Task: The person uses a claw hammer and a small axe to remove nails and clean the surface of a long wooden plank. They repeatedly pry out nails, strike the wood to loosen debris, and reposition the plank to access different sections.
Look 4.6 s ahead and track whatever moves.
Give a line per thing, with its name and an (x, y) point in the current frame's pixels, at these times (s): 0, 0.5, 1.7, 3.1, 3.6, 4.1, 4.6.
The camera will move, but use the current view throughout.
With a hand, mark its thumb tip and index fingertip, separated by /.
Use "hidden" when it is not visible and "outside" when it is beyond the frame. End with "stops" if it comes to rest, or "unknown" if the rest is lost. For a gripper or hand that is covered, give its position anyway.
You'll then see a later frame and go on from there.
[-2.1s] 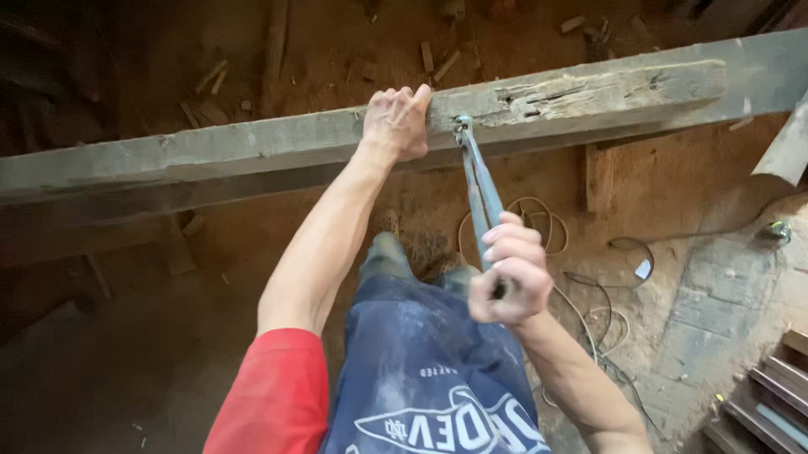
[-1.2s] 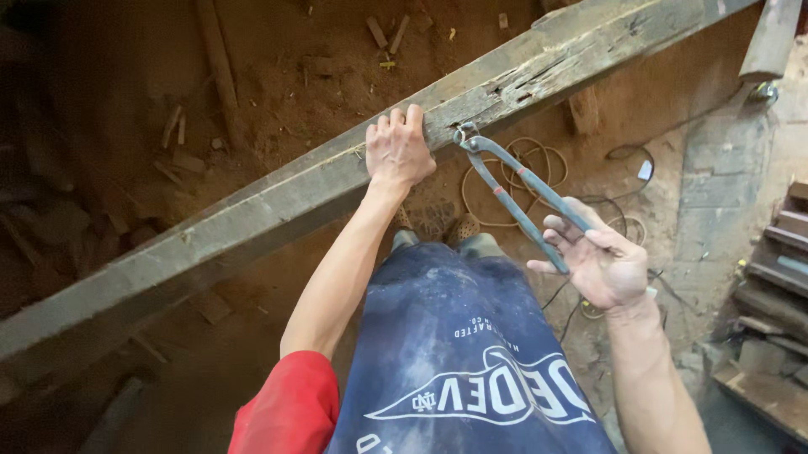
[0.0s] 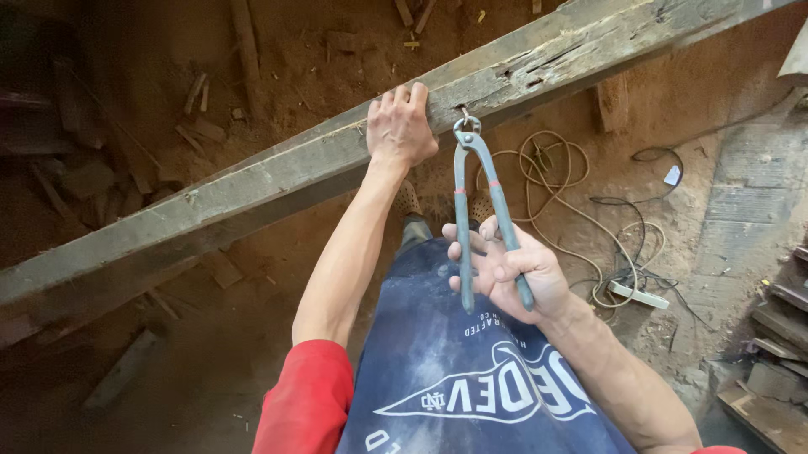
long-handled steel pincers: (481, 208) (500, 197) (511, 206) (524, 203) (503, 189) (493, 177) (488, 164)
long weathered wooden plank: (347, 151) (346, 154) (376, 125) stops
left hand: (416, 130)/(416, 96) (423, 132)/(419, 97) (489, 142)/(497, 139) (503, 229)/(532, 205) (468, 201)/(518, 182) (467, 193)/(522, 177) (464, 185)/(526, 153)
right hand: (503, 273)/(490, 236) (513, 274)/(501, 242) (564, 207)/(517, 208) (580, 315)/(592, 309) (517, 278)/(584, 293) (511, 274)/(571, 293) (523, 278)/(565, 279)

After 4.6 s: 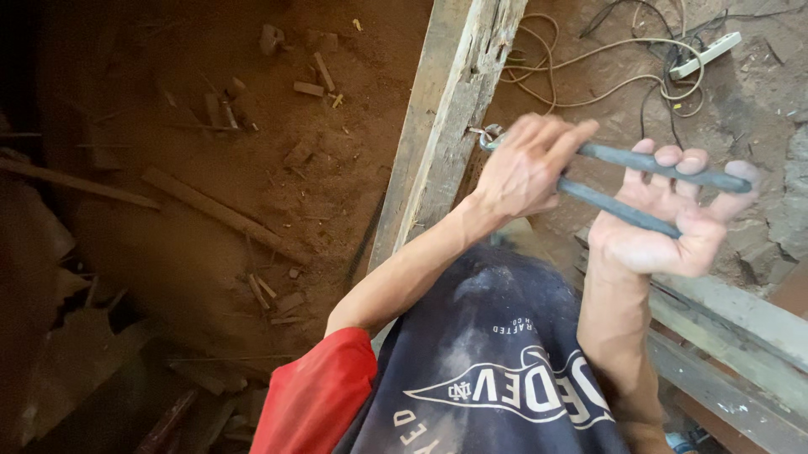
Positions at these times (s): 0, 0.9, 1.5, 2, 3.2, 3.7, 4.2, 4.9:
long-handled steel pincers: (603, 177) (599, 89) (670, 122) outside outside stops
small axe with wooden handle: hidden hidden hidden hidden hidden outside (595, 141) (519, 141)
long weathered wooden plank: (429, 202) (435, 203) (433, 210) (568, 136) (568, 136) (519, 198) (457, 269) (420, 269)
left hand: (546, 177)/(580, 114) (461, 182)/(428, 127) (460, 178)/(426, 126) (609, 59)/(609, 30) outside (500, 155)/(445, 145) (455, 189)/(427, 178) (432, 177)/(409, 170)
right hand: (702, 206)/(738, 171) (714, 53)/(699, 47) (773, 114)/outside outside unknown

